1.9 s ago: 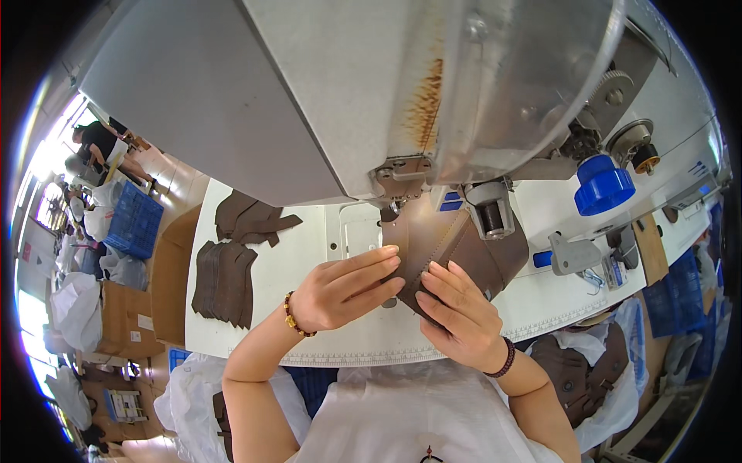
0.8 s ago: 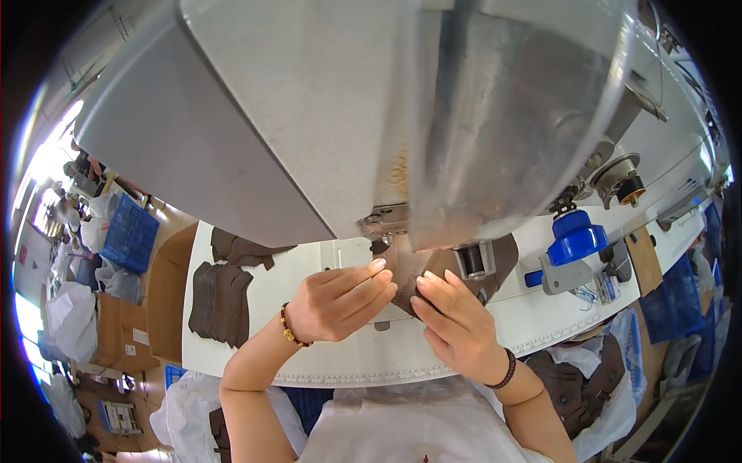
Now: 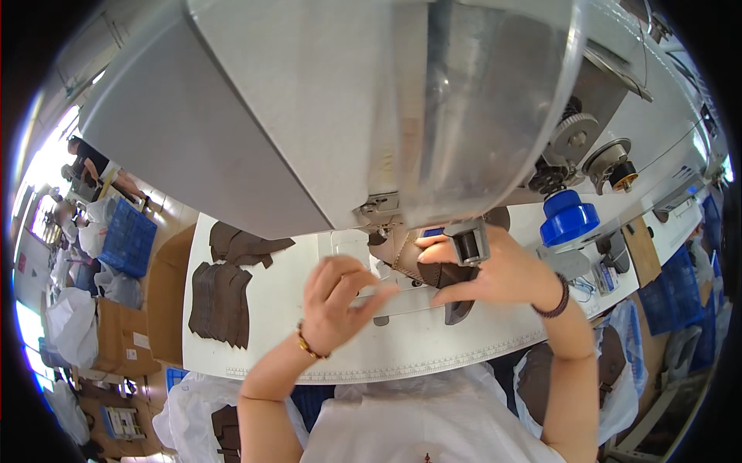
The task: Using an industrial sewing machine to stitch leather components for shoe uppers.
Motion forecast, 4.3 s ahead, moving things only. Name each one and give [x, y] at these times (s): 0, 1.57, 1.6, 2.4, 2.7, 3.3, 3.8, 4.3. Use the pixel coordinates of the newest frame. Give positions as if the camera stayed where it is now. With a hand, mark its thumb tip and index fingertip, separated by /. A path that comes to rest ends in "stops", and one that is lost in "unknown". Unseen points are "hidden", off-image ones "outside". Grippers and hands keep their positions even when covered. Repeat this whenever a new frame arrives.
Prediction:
brown leather shoe upper: [435, 264] [428, 261] [429, 262] [406, 245] [408, 244] [407, 247] [406, 242] [403, 238]
left hand: [391, 293]/[385, 274] [430, 273]/[437, 297] [433, 275]/[439, 300] [373, 264]/[385, 253] [380, 269]/[386, 260] [371, 272]/[383, 264] [370, 270]/[388, 258] [372, 256]/[389, 245]
right hand: [438, 294]/[430, 255] [449, 218]/[450, 206] [453, 208]/[454, 198] [414, 279]/[415, 261] [412, 277]/[417, 262] [433, 279]/[420, 263] [449, 272]/[425, 252] [442, 260]/[426, 245]

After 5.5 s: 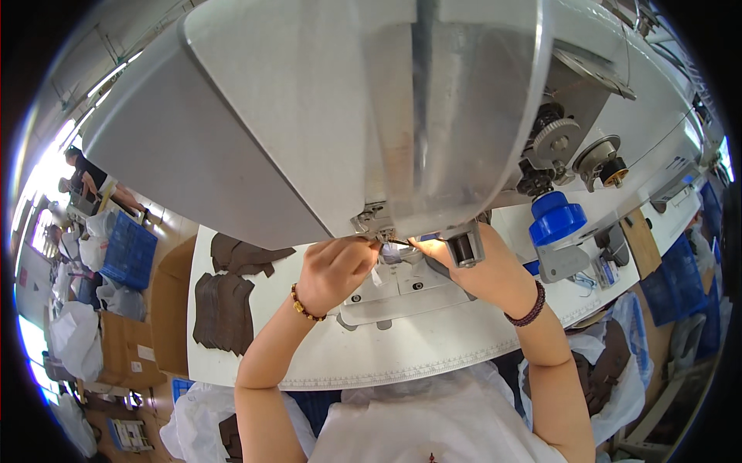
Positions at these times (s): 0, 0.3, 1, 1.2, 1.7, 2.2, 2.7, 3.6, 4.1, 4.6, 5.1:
brown leather shoe upper: [415, 248] [456, 268] [441, 355] [225, 417] [258, 440] [231, 441] stops
brown leather shoe upper with round badge: hidden hidden hidden hidden hidden [558, 380] [569, 378] [560, 352] [437, 311] [446, 315] [446, 316]
curved brown leather strip: [246, 256] [246, 256] [246, 256] [246, 256] [246, 256] [246, 256] [246, 256] [246, 256] [283, 277] [368, 317] [369, 325]
left hand: [379, 252]/[371, 258] [404, 286]/[401, 302] [366, 431]/[357, 408] [196, 460]/[174, 439] [244, 457]/[223, 449] [290, 346]/[283, 325] [357, 345]/[366, 325] [345, 310]/[348, 293] [273, 236]/[278, 225] [373, 277]/[381, 267] [383, 285]/[393, 274]
right hand: [436, 252]/[413, 240] [415, 318]/[422, 300] [497, 393]/[497, 339] [415, 442]/[388, 365] [406, 386]/[390, 338] [618, 290]/[623, 286] [597, 372]/[595, 371] [618, 275]/[600, 271] [444, 248]/[440, 229] [446, 242]/[455, 232] [441, 265]/[430, 236]

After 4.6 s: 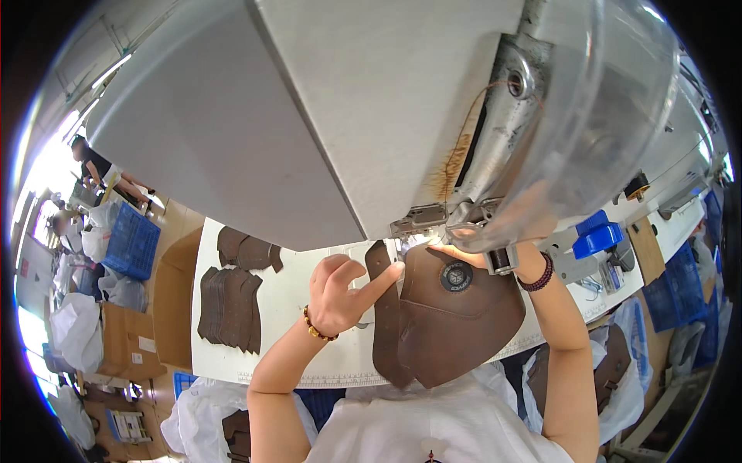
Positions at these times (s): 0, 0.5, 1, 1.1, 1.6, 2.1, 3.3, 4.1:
brown leather shoe upper with round badge: [458, 315] [456, 315] [457, 315] [457, 316] [457, 319] [458, 313] [459, 307] [451, 294]
curved brown leather strip: [386, 318] [386, 327] [392, 322] [391, 323] [386, 329] [387, 319] [390, 315] [399, 304]
left hand: [388, 276]/[399, 267] [399, 285]/[410, 274] [393, 283]/[410, 270] [394, 283]/[411, 271] [397, 282]/[413, 268] [391, 276]/[408, 259] [397, 279]/[408, 254] [388, 305]/[403, 294]
right hand: [460, 242]/[469, 233] [453, 265]/[443, 235] [455, 259]/[452, 233] [457, 256]/[457, 232] [462, 245]/[459, 237] [488, 223]/[462, 223] [458, 228]/[452, 199] [453, 343]/[432, 326]

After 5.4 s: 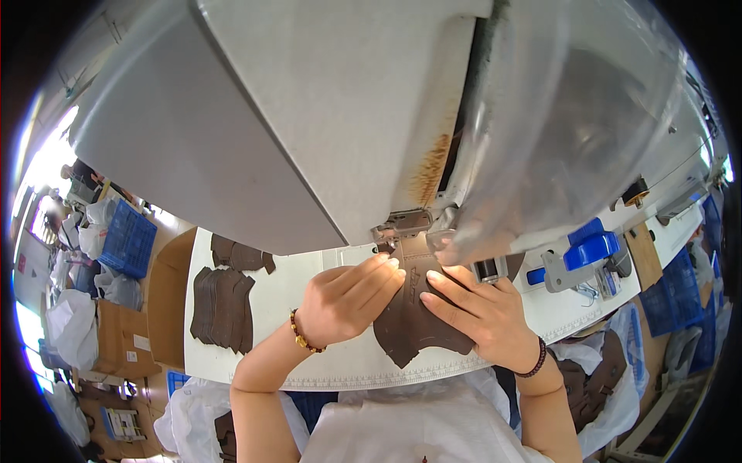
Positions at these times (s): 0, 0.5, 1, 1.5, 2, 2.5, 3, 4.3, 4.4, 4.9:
brown leather shoe upper with round badge: [431, 289] [432, 281] [434, 262] [434, 265] [427, 262] [423, 260] [421, 261] [428, 261] [425, 257] [419, 251]
curved brown leather strip: [397, 301] [394, 289] [386, 279] [396, 268] [393, 264] [404, 268] [396, 261] [405, 251] [405, 250] hidden
left hand: [384, 286]/[397, 274] [378, 276]/[395, 256] [373, 284]/[389, 263] [383, 301]/[396, 291] [384, 293]/[398, 288] [380, 277]/[395, 269] [400, 295]/[417, 287] [388, 279]/[401, 270] [385, 278]/[398, 269] [382, 269]/[393, 254]
right hand: [456, 317]/[433, 296] [452, 303]/[431, 279] [445, 308]/[431, 294] [438, 308]/[429, 294] [456, 306]/[428, 285] [463, 283]/[429, 265] [458, 274]/[427, 256] [456, 267]/[433, 258] [454, 271]/[430, 259] [447, 271]/[431, 258]

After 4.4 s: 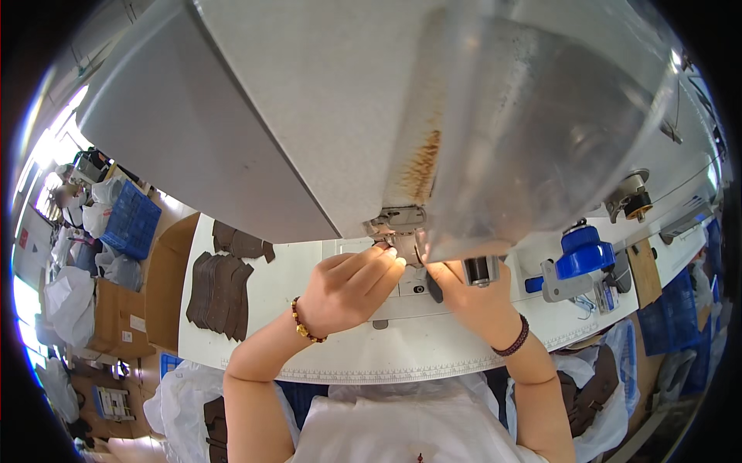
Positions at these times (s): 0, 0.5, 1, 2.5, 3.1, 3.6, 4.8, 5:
brown leather shoe upper with round badge: [423, 257] [417, 251] [424, 250] [492, 323] [487, 305] [452, 297] [445, 294] [448, 292]
curved brown leather strip: [234, 295] [234, 295] [234, 295] [234, 295] [234, 295] [234, 295] [409, 315] [421, 308]
left hand: [382, 274]/[395, 266] [379, 265]/[391, 251] [374, 255]/[383, 245] [405, 375]/[436, 355] [431, 332]/[418, 325] [359, 297]/[358, 289] [370, 285]/[393, 262] [381, 279]/[396, 267]
right hand: [451, 273]/[428, 259] [444, 273]/[429, 258] [438, 266]/[431, 257] [537, 276]/[539, 264] [535, 257]/[545, 225] [477, 254]/[479, 244] [456, 251]/[460, 239] [449, 250]/[452, 235]

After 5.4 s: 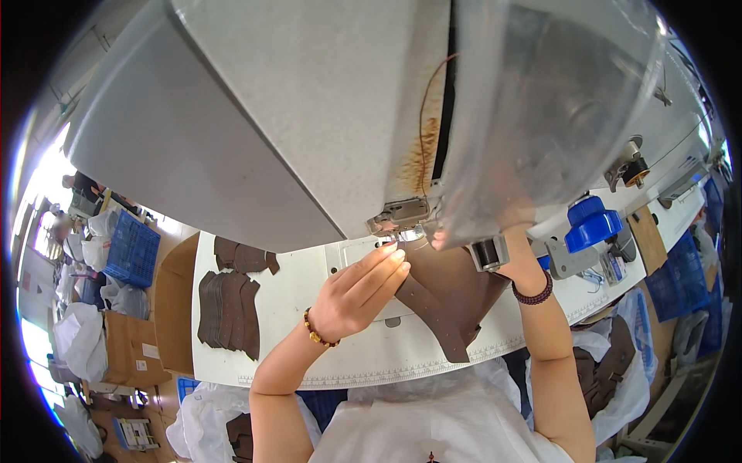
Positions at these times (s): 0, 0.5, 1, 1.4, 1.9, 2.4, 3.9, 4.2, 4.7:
brown leather shoe upper with round badge: [454, 284] [455, 285] [454, 281] [459, 275] [463, 274] [463, 265] [471, 276] [457, 283] [458, 283]
curved brown leather strip: [429, 306] [427, 308] [428, 301] [430, 298] [435, 290] [425, 286] [427, 294] [406, 299] [400, 301]
left hand: [388, 274]/[400, 264] [389, 274]/[401, 265] [387, 269]/[401, 253] [389, 267]/[400, 251] [384, 268]/[400, 250] [386, 271]/[396, 249] [391, 268]/[404, 258] [384, 274]/[401, 256] [393, 298]/[402, 286]
right hand: [471, 220]/[447, 215] [451, 244]/[446, 230] [464, 227]/[452, 204] [466, 216]/[448, 193] [448, 218]/[443, 180] [468, 322]/[459, 295] [460, 330]/[454, 310] [423, 355]/[417, 334] [423, 361]/[415, 348]

